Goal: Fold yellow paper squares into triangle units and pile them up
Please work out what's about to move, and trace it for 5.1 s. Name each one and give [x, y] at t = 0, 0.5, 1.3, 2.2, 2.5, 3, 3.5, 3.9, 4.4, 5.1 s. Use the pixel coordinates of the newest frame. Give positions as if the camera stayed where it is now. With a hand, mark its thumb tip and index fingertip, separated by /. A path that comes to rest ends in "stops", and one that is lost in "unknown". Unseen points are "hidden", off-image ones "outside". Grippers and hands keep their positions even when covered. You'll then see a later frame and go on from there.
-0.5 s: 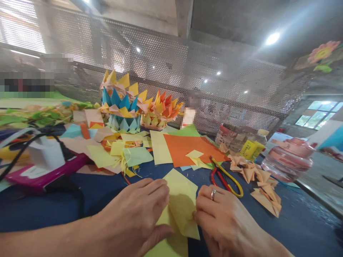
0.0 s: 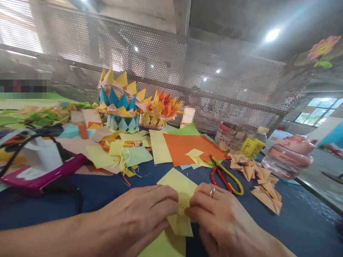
yellow paper square folded into a unit: [181, 212] [175, 208] [173, 207] [172, 204] [172, 205] [169, 202] [173, 203] [175, 206] [172, 201] [168, 199]
left hand: [168, 214]/[179, 220] [154, 207]/[170, 221] [164, 211]/[159, 223] [164, 204]/[158, 211] [161, 206]/[157, 211] [159, 203]/[164, 207] [147, 219]/[163, 225] [146, 226]/[157, 228] [137, 223]/[150, 237] [140, 217]/[148, 222]
right hand: [199, 214]/[190, 228] [196, 216]/[182, 228] [182, 214]/[182, 224] [182, 209]/[184, 221] [185, 212]/[184, 215] [181, 210]/[165, 210] [181, 214]/[173, 218] [184, 217]/[185, 231] [184, 192]/[173, 191] [176, 204]/[171, 203]

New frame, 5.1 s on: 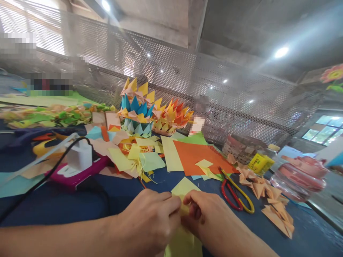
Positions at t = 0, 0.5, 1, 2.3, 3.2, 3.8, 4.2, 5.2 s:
yellow paper square folded into a unit: [184, 210] [186, 213] [186, 214] [190, 215] [187, 213] [190, 212] [192, 209] [193, 205]
left hand: [161, 225]/[168, 231] [161, 223]/[168, 232] [171, 219]/[181, 221] [174, 234]/[190, 240] unknown
right hand: [191, 216]/[186, 214] [188, 197]/[187, 201] [189, 226]/[180, 196] [192, 223]/[192, 227] [192, 217]/[195, 223] [192, 216]/[198, 218] [195, 210]/[196, 210] [195, 193]/[194, 195]

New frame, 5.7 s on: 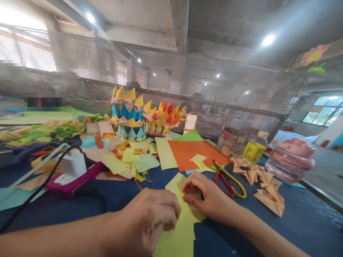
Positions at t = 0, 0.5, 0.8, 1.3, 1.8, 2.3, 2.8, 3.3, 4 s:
yellow paper square folded into a unit: [182, 198] [179, 192] [183, 191] [184, 185] [198, 163] stops
yellow paper square: hidden hidden hidden hidden [177, 203] [177, 203] [177, 203] [173, 202] [174, 189]
left hand: [162, 220]/[171, 233] [180, 179]/[181, 194] [183, 200]/[179, 197] [182, 202]/[178, 189] [174, 192]/[177, 192] [173, 217]/[175, 191] [175, 219]/[168, 194] [173, 206]/[167, 192] [184, 185]/[180, 182]
right hand: [185, 196]/[186, 193] [195, 183]/[195, 189] [196, 183]/[193, 183] [184, 188]/[192, 200] [209, 162]/[211, 170] [190, 185]/[191, 192] [190, 186]/[189, 193] [190, 185]/[190, 192] [187, 187]/[194, 197]

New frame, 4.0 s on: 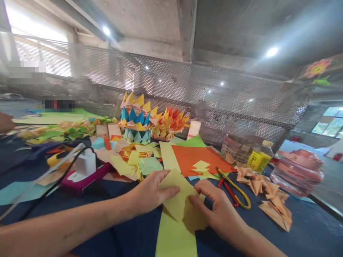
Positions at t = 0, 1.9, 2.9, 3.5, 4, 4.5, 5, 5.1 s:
yellow paper square: [177, 193] [180, 193] [180, 192] [176, 175] [183, 184] [182, 187] stops
left hand: [188, 189]/[183, 187] [178, 188]/[177, 190] [179, 190]/[178, 189] [178, 174]/[179, 179] [183, 181]/[190, 186] [186, 188]/[187, 189] stops
right hand: [190, 192]/[196, 203] outside/[249, 237] [252, 248]/[239, 229] [181, 184]/[184, 182] [188, 182]/[195, 188] [187, 182]/[189, 181] [186, 183]/[191, 193] [186, 183]/[193, 193]

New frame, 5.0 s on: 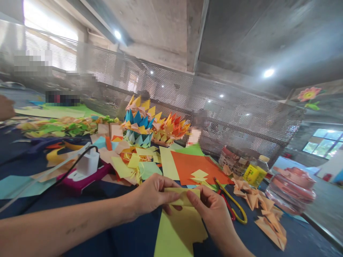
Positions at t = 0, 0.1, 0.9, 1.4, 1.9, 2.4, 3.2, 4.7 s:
yellow paper square: [182, 196] [182, 196] [180, 201] [179, 197] [177, 193] [177, 191] [183, 193] [187, 185]
left hand: [187, 195]/[186, 198] [188, 196]/[186, 198] [181, 210]/[176, 215] [180, 206]/[175, 213] [175, 198]/[171, 204] [175, 197]/[171, 203] [177, 198]/[170, 204] [179, 177]/[169, 187]
right hand: [187, 191]/[191, 202] [187, 191]/[193, 203] [185, 197]/[191, 209] [180, 204]/[184, 194] [184, 196]/[189, 186] [188, 191]/[188, 188] [185, 195]/[182, 196] [190, 188]/[189, 191]

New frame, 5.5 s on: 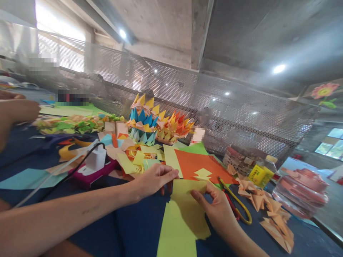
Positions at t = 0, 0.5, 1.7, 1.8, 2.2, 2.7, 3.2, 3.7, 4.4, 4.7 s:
yellow paper square: [188, 189] [187, 190] [186, 191] [186, 192] [183, 195] [181, 192] [178, 195] [183, 213] [180, 213] [179, 213]
left hand: [183, 172]/[176, 185] [184, 174]/[176, 187] [187, 187]/[183, 190] [187, 186]/[184, 191] [187, 196]/[188, 194] [180, 199]/[184, 189] [176, 201]/[182, 183] [165, 240]/[180, 247] [174, 222]/[173, 240] [172, 222]/[174, 239]
right hand: [191, 188]/[191, 193] [192, 188]/[191, 193] [194, 190]/[190, 195] [194, 191]/[190, 196] [191, 194]/[188, 201] [192, 199]/[185, 204] [191, 207]/[181, 215] [188, 231]/[185, 236] [183, 220]/[191, 228] [184, 220]/[190, 227]

